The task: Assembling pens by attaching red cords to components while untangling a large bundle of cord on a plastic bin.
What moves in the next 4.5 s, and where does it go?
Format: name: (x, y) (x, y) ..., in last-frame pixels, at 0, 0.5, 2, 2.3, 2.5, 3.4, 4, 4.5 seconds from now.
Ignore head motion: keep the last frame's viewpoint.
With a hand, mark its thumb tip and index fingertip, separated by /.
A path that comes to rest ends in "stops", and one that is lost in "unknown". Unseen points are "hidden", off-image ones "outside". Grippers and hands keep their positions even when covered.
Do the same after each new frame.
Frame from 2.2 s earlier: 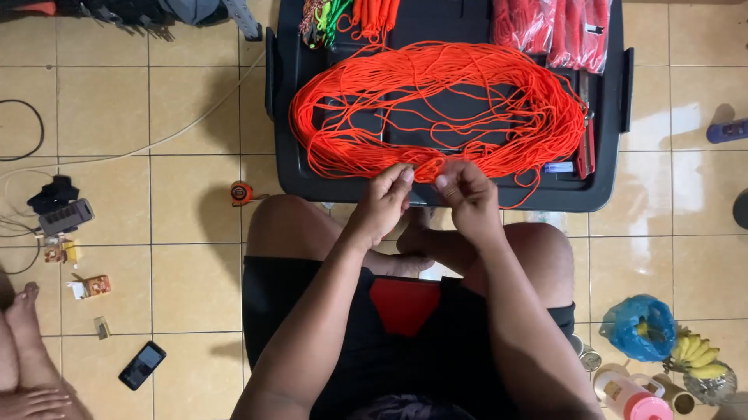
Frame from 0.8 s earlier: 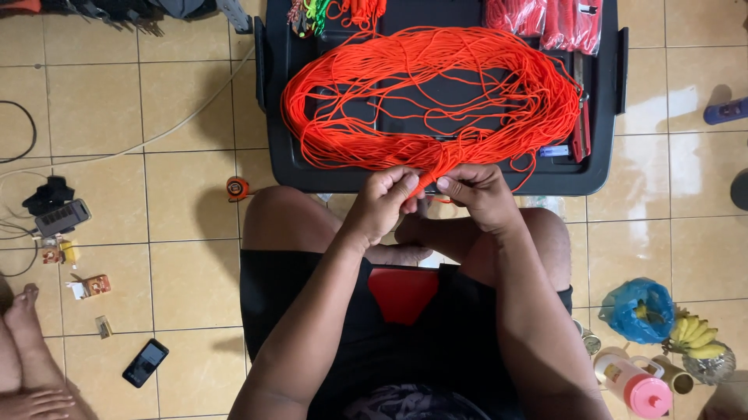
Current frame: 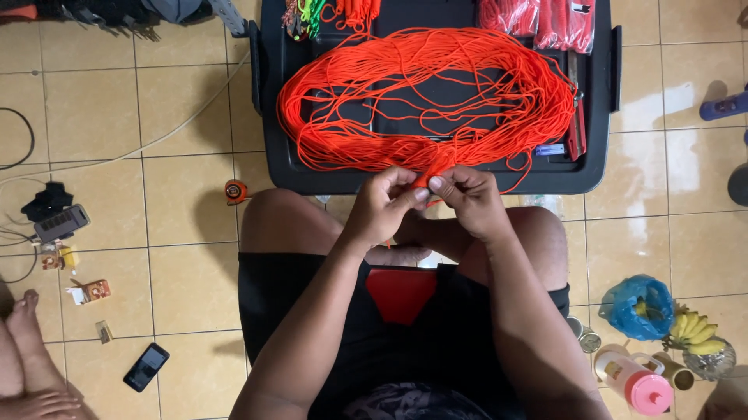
small wrapped orange cord bundle: (422, 182) (427, 188) (420, 188) (423, 183) (427, 186) (427, 196) (427, 186) (424, 189)
left hand: (428, 192)/(421, 181) (425, 186)/(429, 182) (430, 193)/(421, 177) (419, 184)/(420, 178) (418, 182)/(425, 182) (420, 185)/(431, 204) (423, 188)/(429, 190) (433, 195)/(425, 188)
right hand: (424, 178)/(429, 187) (434, 185)/(437, 192) (437, 180)/(436, 185) (435, 183)/(436, 190) (434, 183)/(436, 190) stops

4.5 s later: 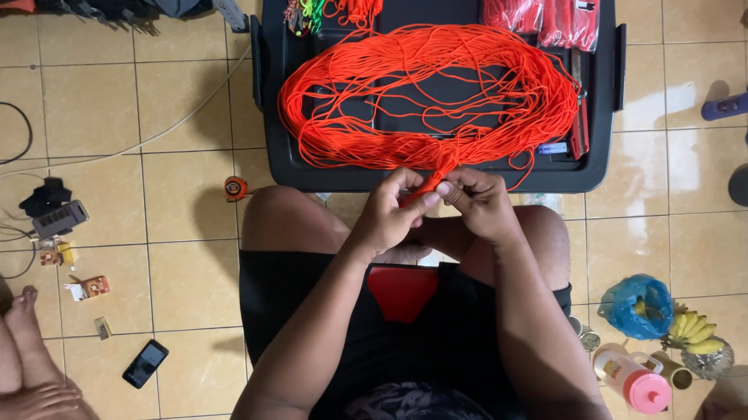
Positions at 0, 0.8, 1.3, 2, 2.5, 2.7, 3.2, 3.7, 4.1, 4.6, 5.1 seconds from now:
left hand: (435, 193)/(426, 186) (427, 188)/(430, 196) (432, 194)/(424, 188) (437, 194)/(433, 187) (437, 196)/(425, 183) (432, 189)/(426, 181) (424, 183)/(423, 177) (431, 186)/(431, 221) (431, 191)/(426, 185) (431, 194)/(436, 205) (427, 188)/(435, 196)
right hand: (433, 186)/(435, 188) (436, 187)/(437, 189) (431, 186)/(434, 188) (433, 188)/(443, 194) (436, 185)/(442, 193) (438, 181)/(440, 191) (434, 180)/(437, 179) (440, 186)/(442, 197) stops

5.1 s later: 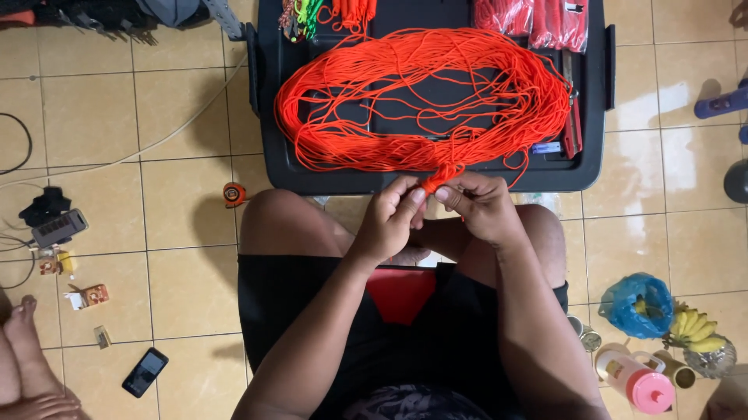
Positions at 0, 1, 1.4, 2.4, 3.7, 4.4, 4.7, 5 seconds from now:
small wrapped orange cord bundle: (429, 187) (425, 181) (419, 201) (429, 187) (411, 215) (411, 206) (410, 203) (415, 199)
left hand: (422, 187)/(430, 195) (418, 187)/(424, 171) (415, 188)/(431, 179) (422, 189)/(429, 171) (419, 178)/(427, 176) stops
right hand: (432, 191)/(436, 195) (430, 186)/(435, 200) (431, 192)/(427, 172) (430, 195)/(436, 202) (407, 197)/(414, 197) (455, 176)/(468, 159) (441, 181)/(463, 156) (432, 182)/(451, 163)

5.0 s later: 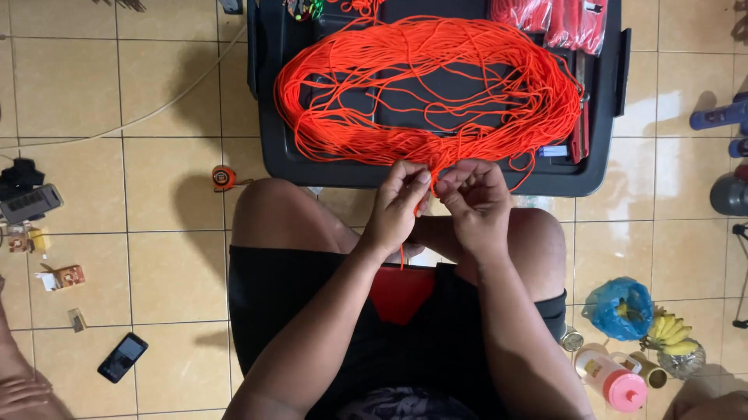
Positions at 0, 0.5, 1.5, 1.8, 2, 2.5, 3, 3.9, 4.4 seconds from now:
small wrapped orange cord bundle: (421, 201) (430, 188) (433, 190) (435, 189) (433, 190) (437, 191) (424, 200) (437, 188) (431, 185)
left hand: (428, 174)/(431, 173) (430, 179)/(432, 173) (434, 178)/(435, 171) (433, 179)/(435, 174) (428, 177)/(431, 173) (437, 182)/(437, 177) (423, 181)/(428, 180) (432, 185)/(432, 179) (441, 171)/(444, 162)
right hand: (439, 184)/(461, 165) (442, 180)/(449, 177) (441, 185)/(448, 177) (445, 183)/(454, 177) (440, 185)/(450, 177) (443, 185)/(459, 180) (431, 188)/(439, 182) (434, 191)/(440, 181) (444, 181)/(459, 160)

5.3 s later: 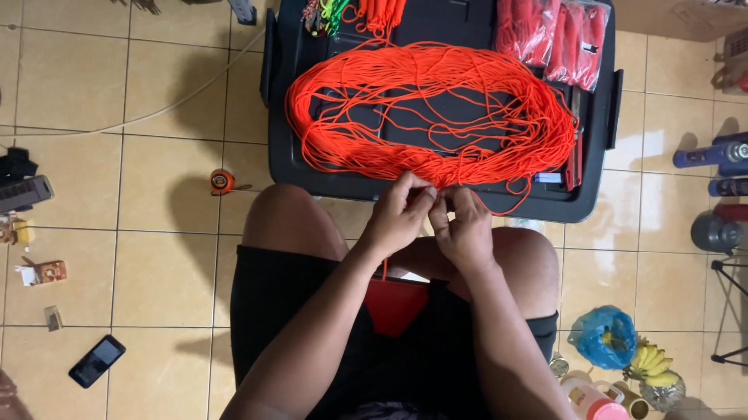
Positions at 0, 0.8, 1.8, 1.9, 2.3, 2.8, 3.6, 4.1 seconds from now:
small wrapped orange cord bundle: (418, 203) (410, 214) (433, 208) (433, 208) (431, 209) (431, 208) (440, 208) (424, 214)
left hand: (434, 190)/(432, 185) (421, 174)/(422, 180) (438, 189)/(438, 186) (437, 189)/(438, 185) (433, 189)/(434, 184) (434, 191)/(436, 187) (446, 200)/(447, 193) (441, 190)/(443, 189)
right hand: (442, 197)/(442, 199) (438, 198)/(435, 204) (446, 202)/(453, 190) (445, 200)/(452, 190) (441, 199)/(447, 191) (439, 198)/(447, 197) (458, 204)/(477, 182) (481, 195)/(493, 184)

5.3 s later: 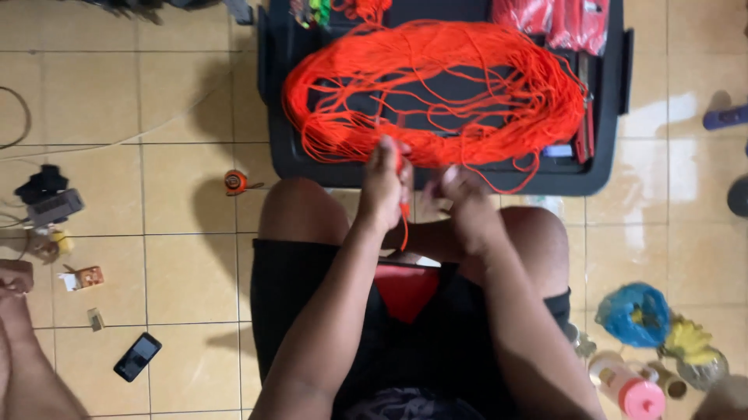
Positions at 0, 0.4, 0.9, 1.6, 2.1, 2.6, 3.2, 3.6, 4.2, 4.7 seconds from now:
small wrapped orange cord bundle: (401, 181) (379, 186) (380, 184) (393, 181) (395, 185) (446, 86) outside stops
left hand: (381, 139)/(407, 151) (345, 131)/(371, 141) (359, 135)/(378, 149) (347, 131)/(382, 153) (351, 137)/(383, 156) (412, 156)/(382, 131) (416, 152)/(381, 124) (416, 149)/(380, 123) (415, 150)/(381, 123) (411, 161)/(375, 136)
right hand: (444, 170)/(432, 180) (386, 225)/(383, 236) (389, 225)/(392, 223) (409, 212)/(403, 208) (413, 211)/(403, 199) (432, 115)/(435, 122) outside (377, 2)/outside (387, 71)/(398, 56) (432, 196)/(442, 181)

